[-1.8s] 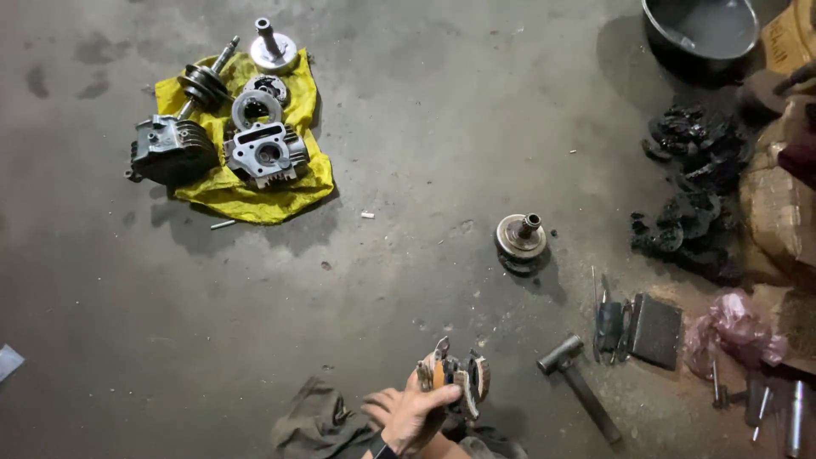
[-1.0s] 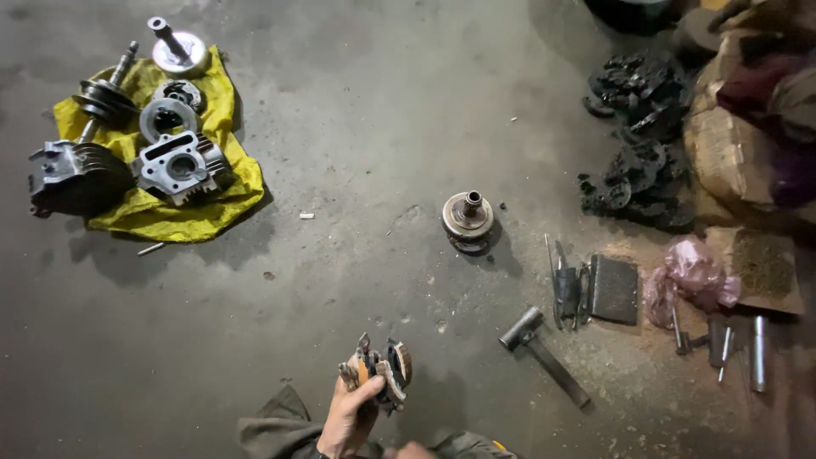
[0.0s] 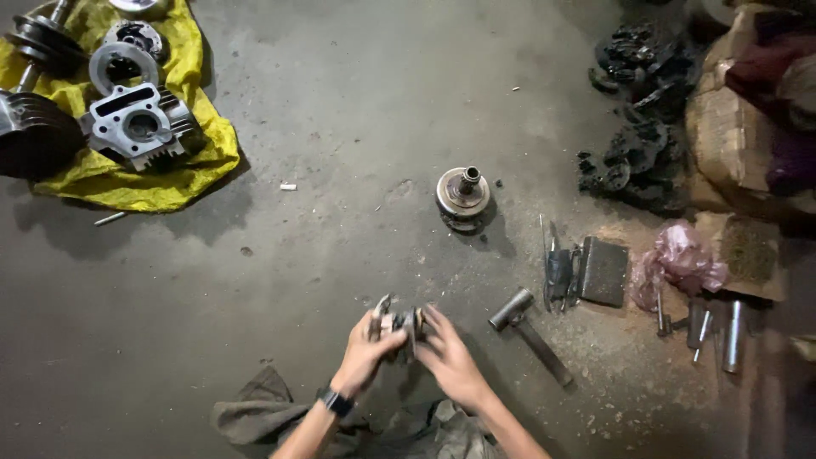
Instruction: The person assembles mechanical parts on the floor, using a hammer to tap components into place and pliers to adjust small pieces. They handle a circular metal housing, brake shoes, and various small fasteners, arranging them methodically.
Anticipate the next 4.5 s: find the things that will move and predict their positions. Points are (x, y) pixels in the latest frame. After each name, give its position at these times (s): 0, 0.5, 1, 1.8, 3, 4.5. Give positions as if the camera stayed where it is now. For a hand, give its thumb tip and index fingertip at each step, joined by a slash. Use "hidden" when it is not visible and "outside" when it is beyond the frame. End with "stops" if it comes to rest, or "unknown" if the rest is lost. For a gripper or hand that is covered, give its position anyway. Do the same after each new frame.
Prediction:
bunch of curved brake shoes: (400, 328) (408, 258) (404, 264) (358, 224) stops
metal clutch drum with shaft: (463, 191) (463, 191) (463, 191) (476, 200) (487, 162) (487, 162)
dark circular clutch housing: (465, 218) (465, 218) (465, 218) (465, 218) (449, 266) (418, 290)
pick tool with dark grip: (558, 269) (558, 269) (558, 269) (558, 269) (583, 249) (463, 320)
left hand: (399, 332)/(393, 318) (359, 318)/(352, 299) unknown
right hand: (421, 347)/(431, 308) (419, 276)/(429, 244) (421, 295)/(424, 273) (460, 201)/(491, 183) (561, 256)/(593, 247) (455, 320)/(455, 301)

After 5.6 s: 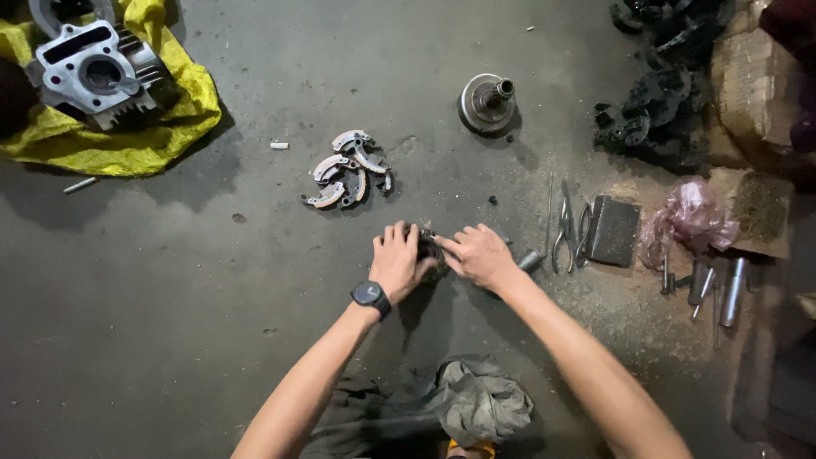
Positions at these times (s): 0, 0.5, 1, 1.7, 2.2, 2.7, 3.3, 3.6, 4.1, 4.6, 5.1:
dark circular clutch housing: (420, 254) (429, 254) (427, 259) (413, 254) (416, 254) (423, 258) (428, 253) (424, 267) (425, 263) (428, 266) (437, 273)
pick tool with dark grip: (455, 247) (453, 238) (474, 239) (449, 260) (445, 251) (449, 238) (458, 243) (498, 252) (456, 262) (454, 258) (455, 256)
left hand: (431, 268)/(412, 226) (429, 239)/(426, 231) (425, 253)/(423, 230) (412, 286)/(403, 229) (417, 283)/(407, 228) (420, 238)/(414, 229) (420, 244)/(416, 228) (427, 286)/(446, 243) (423, 292)/(413, 239) (427, 290)/(416, 239) (432, 252)/(431, 244)
right hand: (446, 257)/(439, 240) (449, 243)/(446, 237) (461, 234)/(463, 230) (440, 260)/(438, 242) (435, 251)/(432, 234) (458, 250)/(437, 238) (453, 235)/(449, 238) (487, 242)/(488, 237) (448, 265)/(447, 249) (447, 263)/(443, 246) (458, 266)/(451, 256)

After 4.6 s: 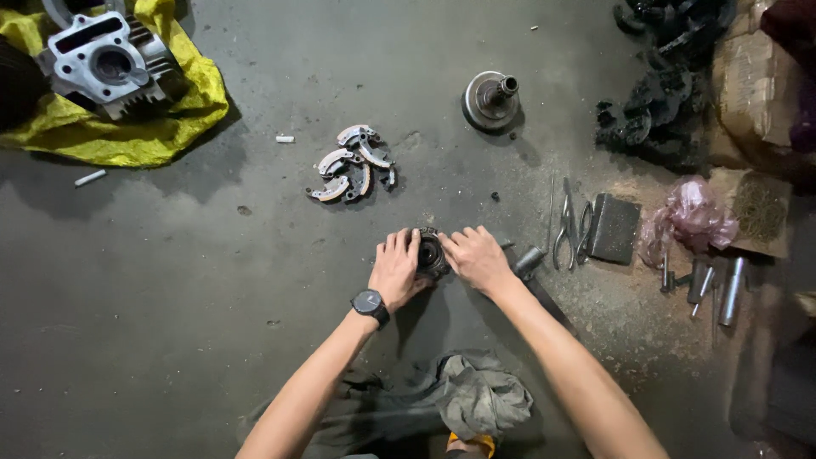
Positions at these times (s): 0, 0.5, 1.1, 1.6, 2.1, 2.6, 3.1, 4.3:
dark circular clutch housing: (426, 254) (435, 263) (430, 254) (430, 272) (444, 300) (412, 245) (407, 245) (413, 240)
pick tool with dark grip: (451, 244) (453, 245) (489, 236) hidden hidden hidden (498, 192) (512, 209)
dark metal pliers: (585, 231) (585, 231) (585, 231) (585, 231) (585, 231) (585, 231) (585, 231) (621, 304)
left hand: (425, 279)/(415, 228) (431, 242)/(430, 234) (434, 264)/(432, 226) (438, 307)/(436, 236) (447, 347)/(451, 261) (415, 279)/(421, 215) (417, 275)/(401, 219) (416, 272)/(400, 213)
right hand: (445, 252)/(441, 235) (456, 255)/(449, 246) (481, 236)/(486, 237) (483, 256)/(482, 256) (478, 256)/(478, 256) (480, 255)/(478, 254) (493, 191)/(497, 182) (635, 271)/(633, 260)

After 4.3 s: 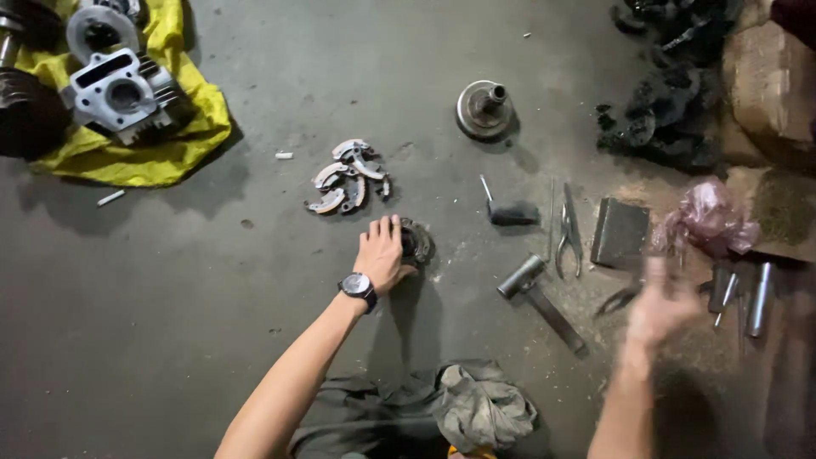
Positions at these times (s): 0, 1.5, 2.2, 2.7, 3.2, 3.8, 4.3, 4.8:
dark metal pliers: (620, 300) (427, 271) (433, 284) (431, 287) (476, 256) (462, 283) (440, 277) (438, 280)
left hand: (412, 274)/(392, 216) (403, 266)/(394, 211) (416, 251)/(413, 249) (409, 211)/(408, 205) (427, 270)/(395, 217) (419, 273)/(407, 215) (414, 272)/(410, 218) (425, 249)/(417, 245)
right hand: (633, 265)/(631, 254) (421, 277)/(434, 289) (431, 293)/(433, 289) (426, 295)/(436, 299) (472, 266)/(470, 271) (459, 291)/(464, 303) (435, 288)/(449, 295) (435, 292)/(436, 286)

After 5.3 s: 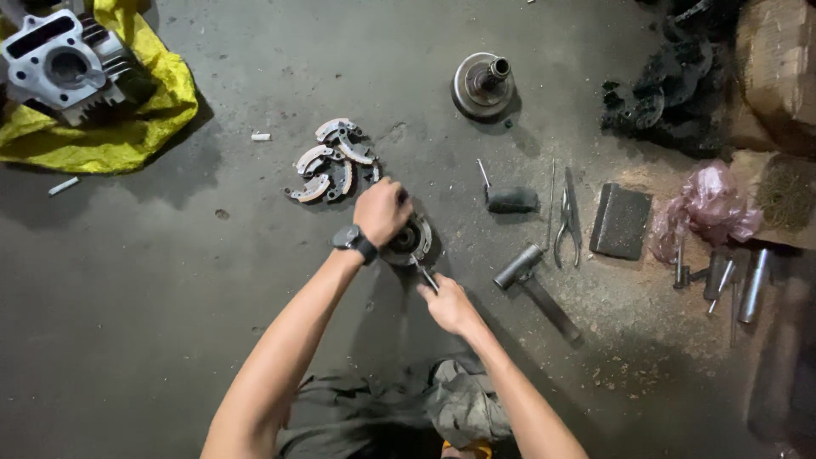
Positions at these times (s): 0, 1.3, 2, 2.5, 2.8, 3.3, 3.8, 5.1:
dark circular clutch housing: (405, 238) (396, 230) (399, 231) (398, 231) (395, 232) (400, 248) (400, 243) (398, 254)
dark metal pliers: (427, 278) (433, 277) (419, 270) (420, 272) (422, 272) (424, 282) (565, 222) (548, 210)
steel hammer: (534, 289) (534, 289) (534, 289) (534, 289) (534, 289) (534, 289) (534, 289) (414, 267)
left hand: (409, 206)/(400, 205) (397, 265)/(386, 202) (401, 263)/(393, 207) (407, 242)/(402, 241) (408, 246)/(401, 242) (407, 198)/(402, 197) (379, 228)/(379, 209) (413, 282)/(387, 217)
right hand: (423, 288)/(430, 286) (434, 285)/(448, 296) (417, 275)/(426, 278) (420, 281)/(424, 276) (423, 281)/(423, 275) (425, 293)/(436, 298) (547, 233)/(575, 220) (421, 290)/(427, 264)

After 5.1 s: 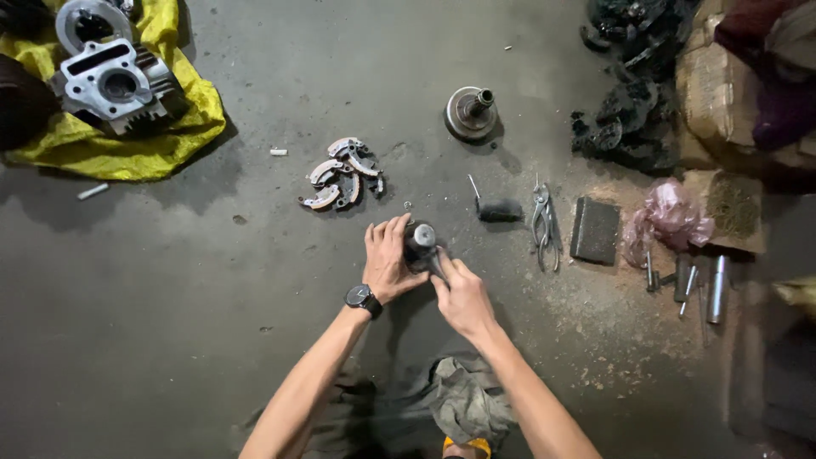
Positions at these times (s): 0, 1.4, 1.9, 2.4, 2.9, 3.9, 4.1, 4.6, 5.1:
steel hammer: (432, 254) (482, 249) (478, 252) (482, 252) (458, 245) (440, 255) (453, 250) (478, 250) (480, 250)
thin metal ring: hidden (438, 214) (443, 224) (411, 180) (411, 180) (411, 180) (411, 180) (411, 180) hidden
dark metal ring plate: hidden hidden hidden hidden hidden hidden hidden (411, 235) (411, 185)
left hand: (427, 275)/(403, 213) (403, 191)/(402, 180) (439, 241)/(436, 237) (403, 209)/(405, 188) (420, 274)/(397, 215) (433, 277)/(408, 216) (425, 277)/(403, 216) (407, 219)/(400, 214) (398, 169)/(397, 165)
right hand: (437, 278)/(442, 254) (473, 264)/(487, 247) (472, 266)/(483, 250) (473, 266)/(481, 255) (454, 264)/(463, 241) (442, 275)/(447, 243) (453, 273)/(455, 254) (470, 264)/(484, 243) (471, 268)/(483, 248)

